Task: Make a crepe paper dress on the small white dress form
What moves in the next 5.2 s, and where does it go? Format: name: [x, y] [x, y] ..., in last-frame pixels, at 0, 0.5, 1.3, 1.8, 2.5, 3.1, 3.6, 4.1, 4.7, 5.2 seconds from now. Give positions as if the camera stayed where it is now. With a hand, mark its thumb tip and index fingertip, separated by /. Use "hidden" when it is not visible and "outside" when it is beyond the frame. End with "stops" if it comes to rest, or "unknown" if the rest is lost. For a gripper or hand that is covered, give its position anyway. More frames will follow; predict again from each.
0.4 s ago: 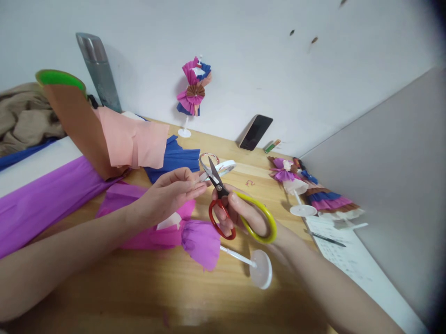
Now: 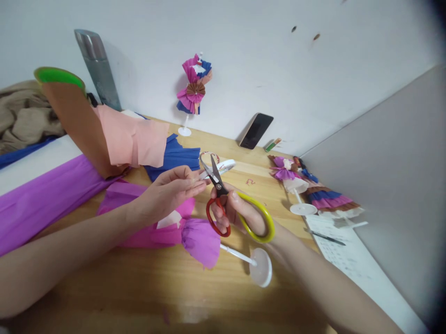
white tape roll: [221, 169] [217, 168] [209, 165] [221, 185] [228, 186] [224, 189] stops
red and yellow scissors: [229, 199] [232, 196] [237, 206] [237, 211] stops
small strip of tape: hidden hidden hidden hidden [196, 162] [207, 185] [203, 188] [235, 205] [214, 206] [180, 219]
left hand: [201, 183]/[190, 187] [199, 182]/[189, 185] [190, 172]/[183, 175] [195, 186]/[188, 186] [187, 169]/[177, 173] [194, 191]/[182, 197] [199, 191]/[187, 197] [153, 250]/[154, 230] [161, 217]/[158, 224] [165, 214]/[163, 218]
right hand: [230, 190]/[218, 201] [229, 183]/[218, 196] [239, 211]/[229, 200] [234, 200]/[228, 181] [236, 195]/[229, 193] [222, 190]/[210, 178] [217, 186]/[222, 193] [248, 203]/[248, 213] [228, 208]/[232, 218] [189, 221]/[191, 234]

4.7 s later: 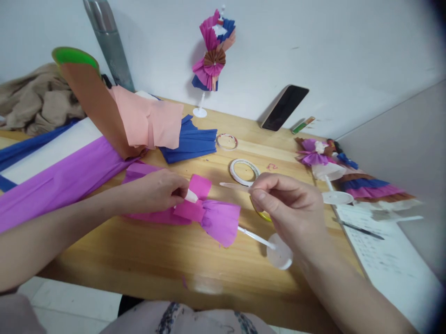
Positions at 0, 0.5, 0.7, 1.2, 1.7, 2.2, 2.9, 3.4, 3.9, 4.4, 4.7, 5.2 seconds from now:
small strip of tape: [235, 186] [197, 198] [195, 201] [195, 200] stops
left hand: [178, 196]/[176, 202] [182, 194]/[180, 197] [180, 192]/[178, 198] [182, 194]/[182, 199] [180, 193]/[181, 199] [180, 194]/[181, 200] [181, 192]/[187, 197] [180, 190]/[185, 197] [180, 190]/[187, 196] [189, 206]/[183, 201] [188, 203]/[181, 199] [185, 198]/[181, 199]
right hand: [250, 189]/[255, 199] [208, 200]/[209, 212] [202, 202]/[204, 214] [209, 206]/[216, 217] [207, 206]/[214, 210] [205, 205]/[215, 210] [204, 205]/[214, 210] [204, 207]/[213, 212] [204, 209]/[213, 213] [205, 204]/[213, 211] stops

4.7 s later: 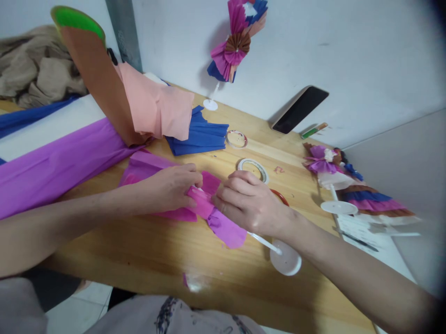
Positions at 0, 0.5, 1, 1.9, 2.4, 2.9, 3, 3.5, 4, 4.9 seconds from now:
small strip of tape: [201, 194] [201, 194] [202, 194] [204, 186] [205, 180] [216, 175] [218, 174] [226, 170] [231, 176] [234, 188]
left hand: [194, 198]/[189, 195] [192, 193]/[188, 195] [190, 194]/[193, 192] [192, 196]/[191, 194] [191, 196]/[195, 194] [191, 197]/[192, 193] [191, 196]/[194, 194] [194, 174]/[199, 178] [197, 171]/[201, 177] [190, 190]/[193, 189]
right hand: [216, 201]/[221, 208] [213, 202]/[220, 210] [214, 199]/[220, 207] [214, 189]/[212, 193] [211, 178]/[212, 184] [214, 195]/[214, 201] [218, 192]/[215, 198] [229, 173]/[234, 176] [234, 177]/[237, 180] [238, 187]/[238, 186]

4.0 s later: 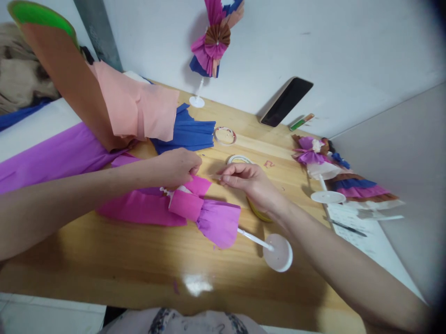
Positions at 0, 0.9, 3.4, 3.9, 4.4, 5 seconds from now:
small strip of tape: [217, 176] [218, 190] hidden [221, 186] [229, 178] [228, 172]
short pink crepe paper strip: [190, 199] [188, 204] [178, 223] [182, 218] stops
left hand: [183, 174]/[187, 179] [175, 194]/[180, 192] [175, 205]/[191, 212] unknown
right hand: [219, 177]/[224, 180] [221, 189]/[223, 187] [207, 195]/[212, 201] [216, 182]/[225, 187] [232, 175]/[239, 179] [236, 170]/[239, 173]

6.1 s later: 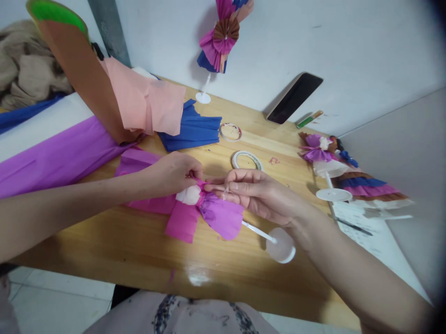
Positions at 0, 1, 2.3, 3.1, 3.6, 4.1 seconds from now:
left hand: [194, 178]/[193, 185] [191, 192]/[190, 199] [180, 207]/[191, 203] [176, 193]/[197, 184] [185, 184]/[200, 189] [190, 185]/[182, 197]
right hand: [228, 187]/[228, 184] [221, 192]/[227, 193] [201, 199]/[205, 204] [201, 200]/[201, 202] [206, 197]/[201, 198] [211, 196]/[208, 198]

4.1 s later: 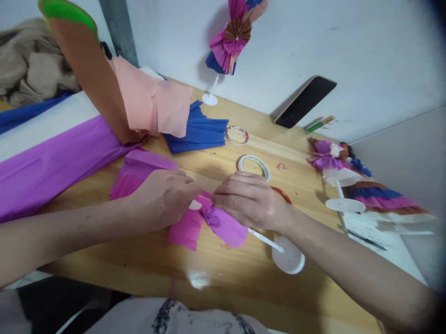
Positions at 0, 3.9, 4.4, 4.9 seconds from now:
white dress form with purple skirt: [226, 225] [224, 237] stops
left hand: [195, 190]/[186, 202] [186, 185]/[206, 176] unknown
right hand: [217, 203]/[213, 205] [203, 230]/[219, 222] [204, 229]/[218, 222] [208, 229]/[220, 222]

